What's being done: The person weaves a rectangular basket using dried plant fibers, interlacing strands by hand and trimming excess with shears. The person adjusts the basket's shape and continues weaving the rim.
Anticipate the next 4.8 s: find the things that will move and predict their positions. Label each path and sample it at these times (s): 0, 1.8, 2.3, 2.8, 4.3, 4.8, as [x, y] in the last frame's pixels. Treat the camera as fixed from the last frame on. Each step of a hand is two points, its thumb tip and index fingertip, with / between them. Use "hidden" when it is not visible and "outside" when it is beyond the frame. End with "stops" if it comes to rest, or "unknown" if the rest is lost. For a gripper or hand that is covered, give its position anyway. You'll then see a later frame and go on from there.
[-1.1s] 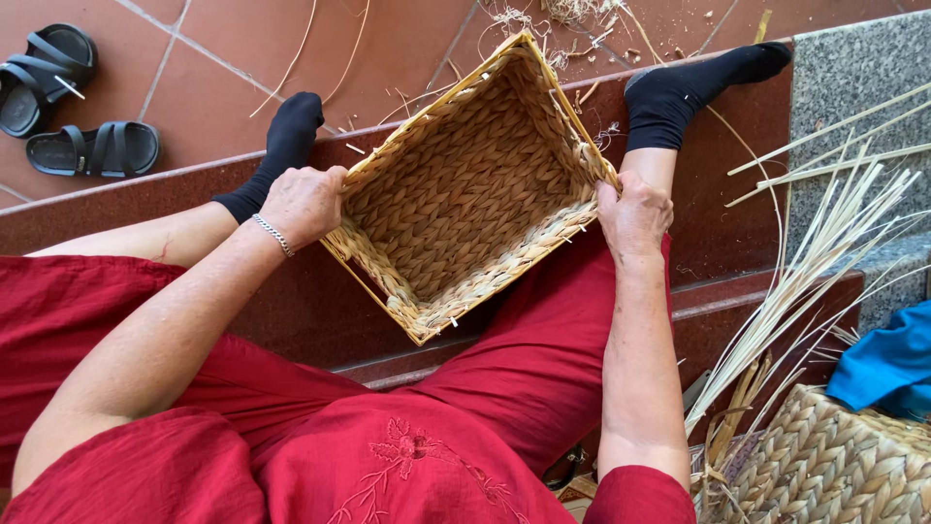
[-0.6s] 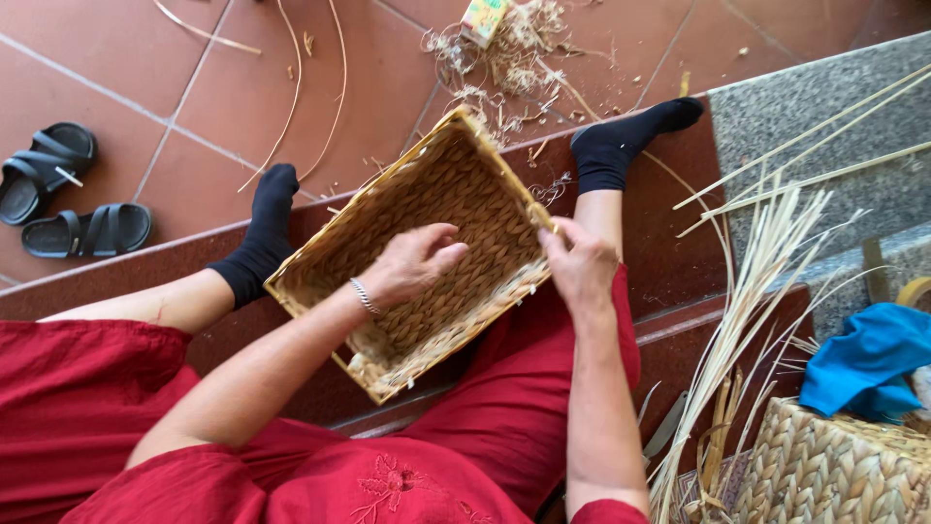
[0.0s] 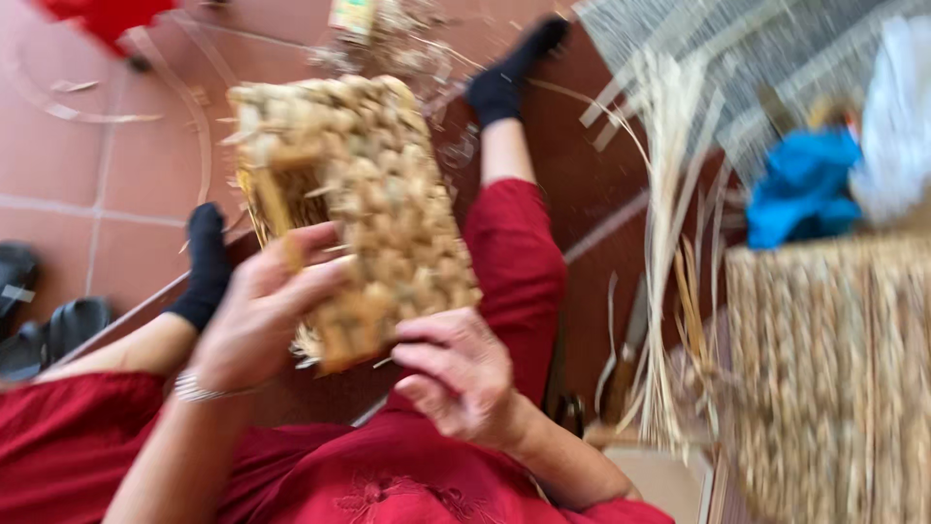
rectangular woven basket with handle openings: [354, 218] [303, 218] [286, 216] [303, 256] [285, 220] [253, 234]
left hand: [336, 270]/[343, 235] [375, 259]/[371, 233] [360, 234]/[357, 229] [339, 243]/[340, 225] [342, 141]/[347, 142] [341, 142]/[342, 113]

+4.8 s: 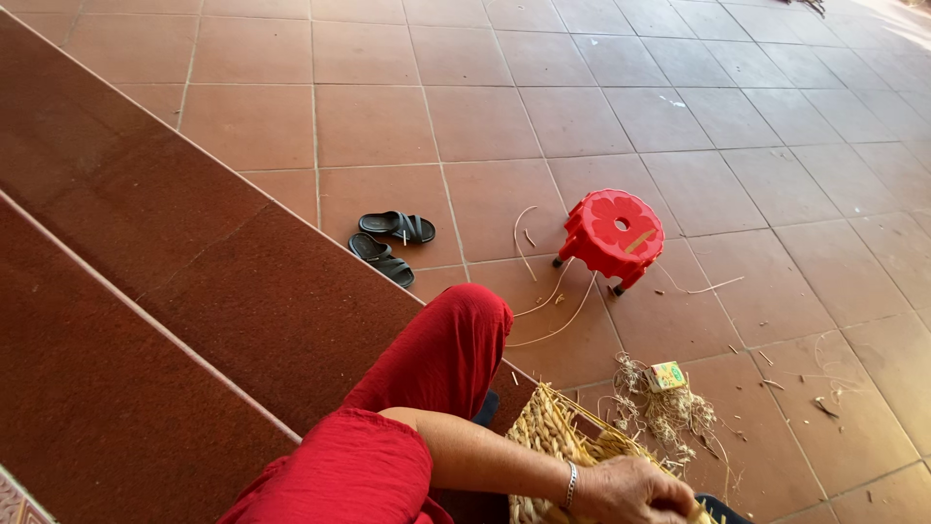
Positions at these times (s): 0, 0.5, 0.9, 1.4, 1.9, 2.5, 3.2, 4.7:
rectangular woven basket with handle openings: [589, 466] outside outside outside outside outside stops

